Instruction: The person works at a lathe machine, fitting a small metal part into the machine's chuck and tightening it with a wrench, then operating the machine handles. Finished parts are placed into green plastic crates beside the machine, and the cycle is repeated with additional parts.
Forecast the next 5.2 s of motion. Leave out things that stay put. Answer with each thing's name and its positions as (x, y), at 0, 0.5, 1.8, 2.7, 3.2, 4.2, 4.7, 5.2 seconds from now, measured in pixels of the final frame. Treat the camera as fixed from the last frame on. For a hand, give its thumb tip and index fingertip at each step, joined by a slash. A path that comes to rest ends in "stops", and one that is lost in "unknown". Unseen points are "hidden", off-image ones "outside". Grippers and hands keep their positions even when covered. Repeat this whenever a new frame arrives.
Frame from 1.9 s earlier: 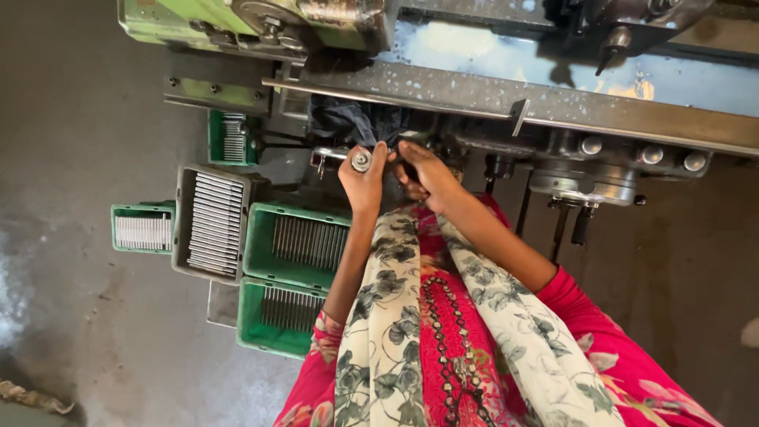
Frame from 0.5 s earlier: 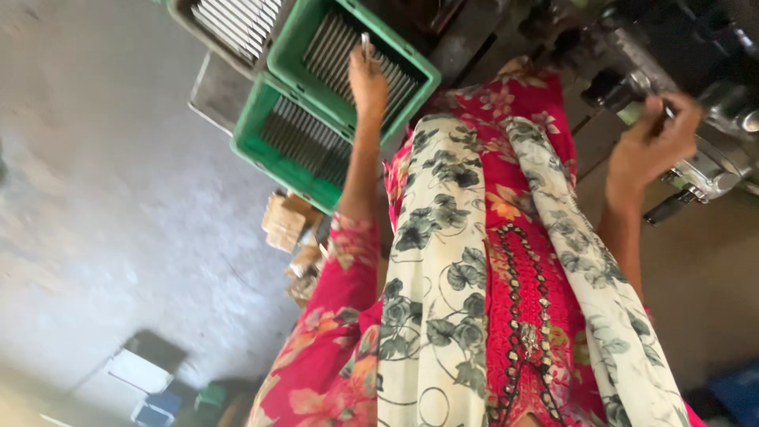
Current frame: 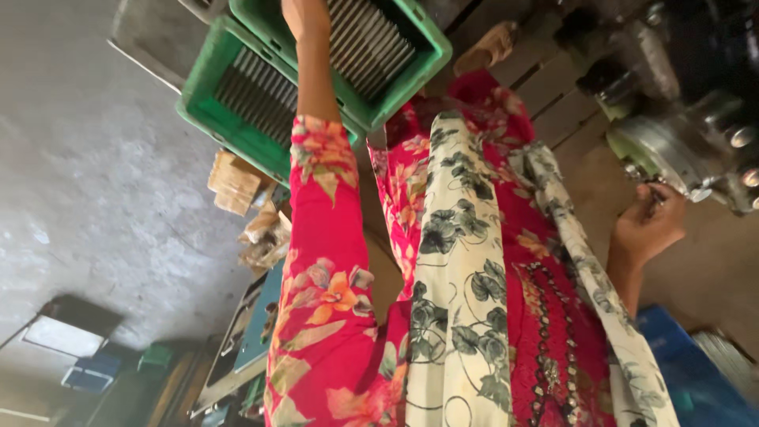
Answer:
steel rod: hidden hidden hidden hidden (488, 59) (586, 53) outside outside
small metal clamp collar: (634, 173) (623, 164) (556, 60) (531, 106) (533, 8) (647, 18) outside outside
small metal wrench: (655, 196) (652, 170) (585, 81) (580, 60) (577, 49) (661, 55) outside outside
right hand: (649, 192)/(652, 187) (641, 158)/(646, 158) (577, 79)/(584, 78) (529, 88)/(520, 105) (570, 53)/(563, 53) (635, 73)/(666, 59) outside outside

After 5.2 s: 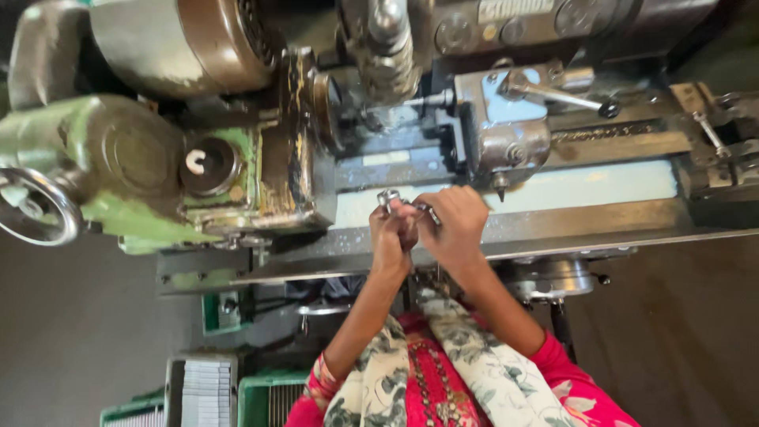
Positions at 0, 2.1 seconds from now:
steel rod: (395, 228) (405, 107)
steel rod: (401, 103) (405, 119)
left hand: (407, 205)/(403, 218) (379, 88)/(385, 88)
right hand: (416, 205)/(423, 201) (580, 119)/(603, 108)

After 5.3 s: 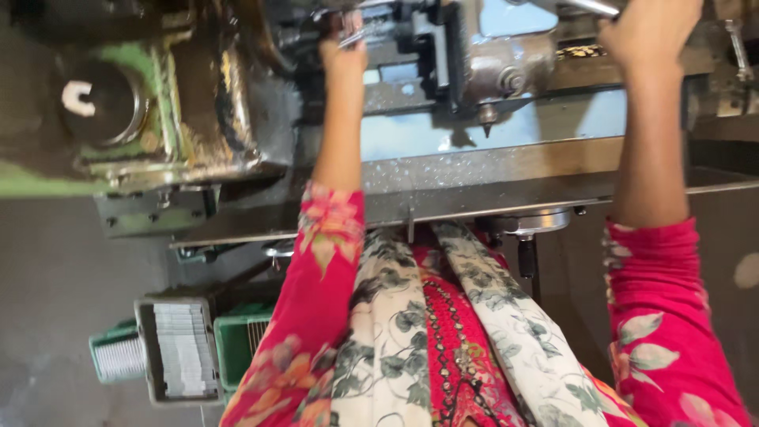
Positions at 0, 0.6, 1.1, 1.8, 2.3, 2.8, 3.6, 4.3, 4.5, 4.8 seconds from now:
steel rod: (356, 36) (338, 60) (344, 59) (348, 60) (352, 54) (337, 73) (288, 275) (324, 276) (317, 279) (310, 298)
small metal clamp collar: hidden (302, 65) (305, 64) (311, 60) (317, 56) (299, 51) (288, 273) (324, 275) (317, 277) (332, 299)
small metal wrench: hidden (635, 256) (544, 229) hidden hidden hidden hidden (354, 270) (353, 273) (364, 287)
left hand: (327, 4)/outside (316, 17)/(316, 26) (316, 12)/(323, 22) (313, 25)/(319, 25) (317, 3)/(315, 8) (305, 21)/(309, 22) (303, 260)/(295, 260) (334, 258)/(335, 273) (330, 259)/(331, 274) (341, 281)/(329, 297)
right hand: (608, 18)/(629, 1) (631, 243)/(629, 260) (536, 224)/(541, 231) (550, 241)/(556, 249) (536, 216)/(544, 223) (496, 167)/(502, 159) (382, 247)/(376, 250) (348, 252)/(345, 265) (346, 258)/(338, 271) (350, 273)/(354, 289)

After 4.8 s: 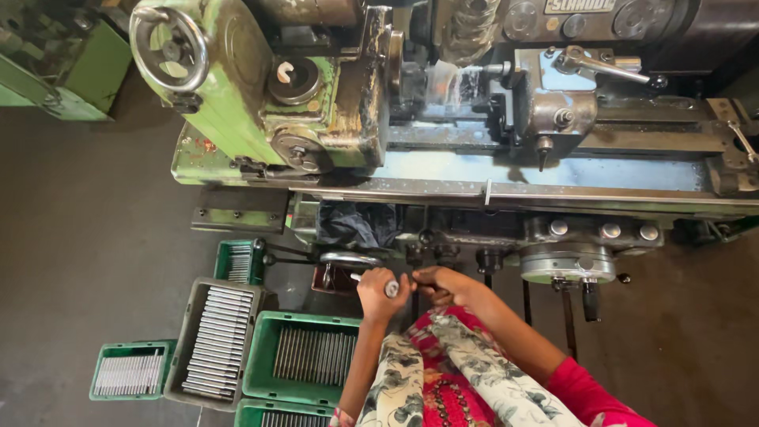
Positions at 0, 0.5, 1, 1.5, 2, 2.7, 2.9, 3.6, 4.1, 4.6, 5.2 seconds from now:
steel rod: (372, 282) (365, 292) (398, 331) (376, 338) (360, 343) hidden hidden hidden hidden hidden hidden
steel rod: hidden hidden hidden hidden hidden hidden hidden (326, 380) (390, 303) (401, 316) (389, 315)
small metal clamp collar: (391, 288) (364, 293) (377, 297) (489, 285) (519, 308) (511, 298) (509, 296) (438, 305) (394, 270) (400, 284) (388, 287)
small metal wrench: (421, 286) (396, 273) (456, 278) (509, 282) (542, 305) hidden hidden hidden (411, 271) (420, 284) (437, 286)
left hand: (403, 273)/(389, 286) (374, 273)/(373, 284) (359, 277)/(378, 292) unknown
right hand: (410, 270)/(412, 286) (386, 266)/(396, 277) (378, 288)/(383, 282) (500, 282)/(506, 279) (530, 302)/(534, 298) (519, 291)/(524, 285) (519, 289)/(522, 284) (438, 307)/(441, 297) (405, 270)/(409, 266) (414, 284)/(418, 278) (433, 277)/(432, 287)

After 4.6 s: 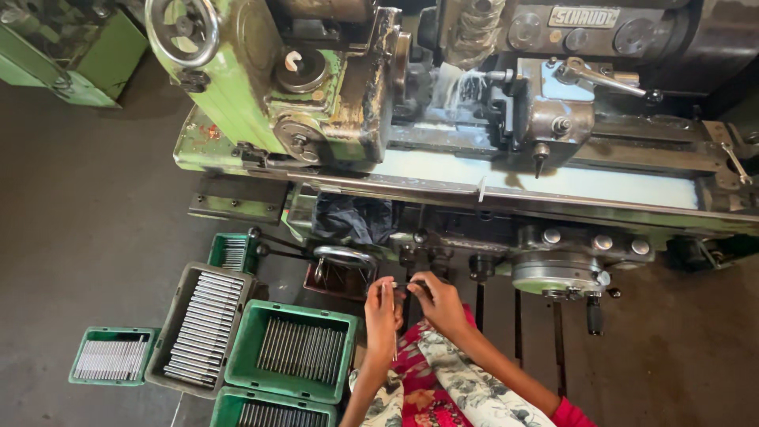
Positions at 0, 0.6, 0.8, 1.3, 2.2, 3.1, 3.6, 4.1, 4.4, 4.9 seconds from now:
steel rod: (463, 74) (463, 74) (463, 74) (463, 74) (463, 74) (463, 74) (463, 74) (470, 74) (461, 99) (451, 97)
steel rod: (394, 320) (381, 318) (381, 331) (375, 341) (414, 253) (462, 187) (461, 120) (467, 104) (459, 113) (452, 104)
small metal clamp collar: hidden hidden hidden (432, 73) (432, 73) (432, 73) (432, 73) (434, 86) (434, 93) (422, 98)
small metal clamp collar: (395, 286) (383, 288) (380, 295) (376, 306) (403, 213) (483, 143) hidden hidden hidden hidden
small metal wrench: (416, 287) (434, 291) (406, 295) (402, 307) (437, 216) (522, 165) hidden hidden hidden hidden
steel lever with black knob: (611, 82) (611, 82) (611, 82) (611, 82) (611, 82) (611, 82) (609, 99) (608, 110) (605, 107) (604, 105)
left hand: (388, 285)/(392, 280) (399, 289)/(391, 284) (390, 292)/(388, 292) (387, 305)/(389, 305) (413, 216)/(419, 232) (489, 138)/(479, 160) (459, 83)/(453, 87) (448, 69)/(445, 73) (442, 78)/(440, 81) (429, 88)/(431, 89)
right hand: (411, 287)/(414, 281) (431, 281)/(428, 292) (410, 296)/(411, 288) (412, 317)/(406, 307) (441, 218)/(453, 214) (533, 169)/(543, 166) (625, 123)/(652, 122) (638, 135)/(649, 131) (631, 144)/(643, 141) (640, 148)/(642, 144)

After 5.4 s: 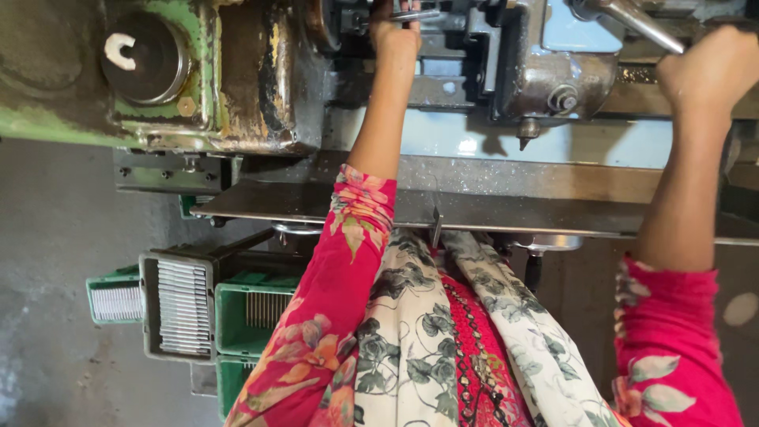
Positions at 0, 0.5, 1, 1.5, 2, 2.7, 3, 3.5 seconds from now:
steel rod: (403, 17) (391, 29) (378, 43) (363, 58) (228, 298) (322, 250) (307, 279) (305, 285)
steel rod: (406, 6) hidden hidden hidden outside hidden hidden hidden
small metal clamp collar: (362, 20) (352, 19) (341, 17) (328, 14) (200, 277) (323, 247) (329, 284) (328, 261)
small metal wrench: hidden hidden hidden hidden hidden (362, 231) (370, 252) hidden
steel lever with black knob: (646, 26) (630, 41) (681, 47) (679, 53) (679, 53) (679, 53) hidden hidden
right hand: (691, 65)/(691, 58) (659, 85)/(667, 80) (692, 119)/(723, 114) (525, 202)/(530, 196) (471, 203)/(474, 195) (368, 224)/(359, 234) (365, 239)/(365, 252) (358, 240)/(363, 252)

